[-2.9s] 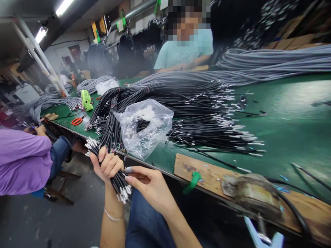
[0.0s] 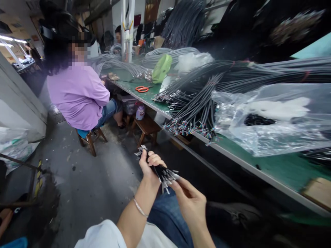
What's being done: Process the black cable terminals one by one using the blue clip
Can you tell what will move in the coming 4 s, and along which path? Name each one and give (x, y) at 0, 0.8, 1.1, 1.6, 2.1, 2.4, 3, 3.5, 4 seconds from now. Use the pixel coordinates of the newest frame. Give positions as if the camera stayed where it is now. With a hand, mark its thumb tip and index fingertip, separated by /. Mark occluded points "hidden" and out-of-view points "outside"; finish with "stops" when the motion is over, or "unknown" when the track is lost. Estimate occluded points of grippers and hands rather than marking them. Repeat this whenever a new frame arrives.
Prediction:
bundle of short black cables: (157, 167) (148, 156) (153, 158) (163, 160) (168, 162) (151, 147) (195, 174) (277, 241) outside
left hand: (145, 148)/(148, 159) (142, 138)/(141, 147) (147, 138)/(146, 147) (153, 140)/(156, 150) (161, 142)/(164, 152) (148, 131)/(151, 142) (203, 155)/(202, 159) outside outside
right hand: (170, 180)/(170, 176) (175, 167)/(176, 162) (171, 166)/(170, 163) (190, 174)/(183, 172) (195, 178)/(193, 170) (265, 187)/(266, 186) (294, 151)/(272, 155) outside outside

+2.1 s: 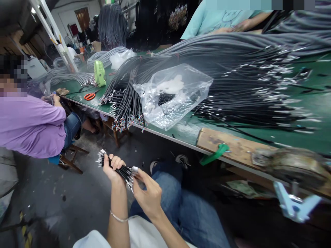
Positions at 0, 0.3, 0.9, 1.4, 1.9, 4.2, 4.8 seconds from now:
bundle of short black cables: (117, 167) (96, 163) (131, 172) (186, 200) (210, 213) (186, 185) (215, 193)
left hand: (107, 152)/(111, 160) (89, 150)/(95, 159) (133, 153)/(133, 156) (205, 202)/(202, 211) (235, 215)/(226, 219) (211, 198)/(201, 200) (250, 198)/(230, 197)
right hand: (132, 175)/(129, 169) (164, 164)/(168, 161) (163, 134)/(159, 139) (230, 193)/(225, 203) (291, 211)/(266, 221) outside unknown

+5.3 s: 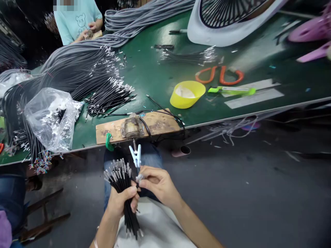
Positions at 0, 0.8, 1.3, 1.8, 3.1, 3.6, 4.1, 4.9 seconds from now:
bundle of short black cables: (125, 197) (120, 186) (121, 185) (122, 184) (120, 179) (130, 194) (127, 189) (128, 189)
left hand: (137, 185)/(137, 189) (137, 182)/(134, 182) unknown
right hand: (137, 179)/(138, 185) (144, 149)/(140, 157) (138, 143)/(129, 154) (146, 149)/(137, 159) (146, 144)/(133, 154) (137, 167)/(148, 181) (137, 170)/(140, 180) (140, 171)/(142, 180)

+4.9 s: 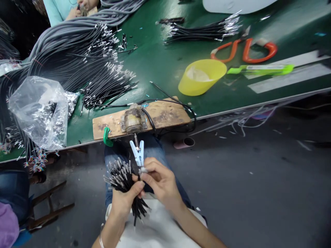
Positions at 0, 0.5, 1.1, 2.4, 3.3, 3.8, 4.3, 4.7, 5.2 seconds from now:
bundle of short black cables: (128, 188) (123, 186) (120, 179) (125, 187) (123, 183) (115, 182) (120, 179) (123, 187) (124, 189)
left hand: (141, 180)/(138, 182) (141, 184)/(137, 182) (137, 172)/(137, 174) (137, 178)/(134, 177) (138, 181)/(139, 185) (135, 179)/(133, 178) (138, 177)/(137, 176) (135, 178)/(138, 179) (138, 181)/(134, 179)
right hand: (141, 171)/(143, 179) (144, 161)/(145, 165) (142, 140)/(129, 151) (138, 168)/(138, 178) (144, 177)/(144, 181) (138, 140)/(133, 152) (149, 139)/(138, 152) (138, 166)/(144, 177) (137, 168)/(142, 178)

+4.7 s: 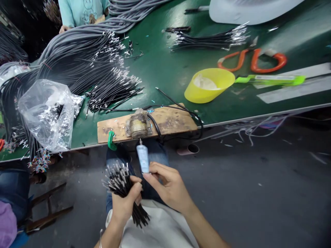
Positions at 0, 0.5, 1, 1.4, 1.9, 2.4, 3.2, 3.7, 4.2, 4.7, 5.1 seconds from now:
bundle of short black cables: (127, 193) (128, 194) (132, 197) (131, 192) (122, 189) (123, 183) (130, 197) (135, 199) (131, 191) (125, 187) (125, 184)
left hand: (139, 183)/(142, 185) (143, 187)/(137, 185) (140, 184)/(141, 191) (146, 185)/(142, 190) (142, 187)/(139, 186) (140, 179)/(139, 178) (148, 191)/(145, 192) (141, 184)/(142, 191) (144, 185)/(142, 198) (142, 188)/(142, 187) (141, 178)/(140, 182)
right hand: (143, 172)/(148, 183) (141, 174)/(147, 185) (145, 174)/(141, 175) (148, 172)/(148, 180) (148, 154)/(144, 163) (150, 145)/(136, 153) (140, 175)/(147, 185) (144, 175)/(139, 183) (148, 177)/(148, 185) (145, 163)/(146, 169) (143, 146)/(132, 157)

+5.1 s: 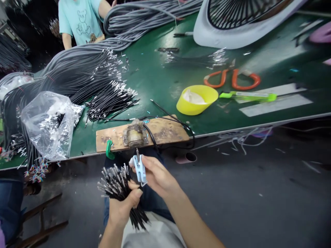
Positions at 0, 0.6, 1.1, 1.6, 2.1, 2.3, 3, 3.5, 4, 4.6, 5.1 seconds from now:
bundle of short black cables: (123, 194) (127, 203) (132, 208) (131, 210) (130, 209) (129, 205) (125, 202) (120, 200) (124, 194) (121, 196) (122, 202)
left hand: (138, 188)/(138, 192) (143, 197)/(141, 197) (148, 202)/(143, 194) (140, 194)/(140, 199) (141, 193)/(139, 201) (141, 192)/(137, 200) (138, 195)/(138, 199) (139, 198)/(135, 196) (140, 190)/(137, 189) (130, 184)/(129, 182) (131, 187)/(130, 188)
right hand: (140, 156)/(130, 166) (147, 185)/(150, 194) (137, 187)/(143, 195) (142, 182)/(137, 190) (143, 191)/(141, 193) (143, 188)/(147, 196) (143, 190)/(143, 196) (143, 155)/(136, 166) (149, 155)/(136, 162) (135, 205)/(129, 197) (131, 180)/(130, 183)

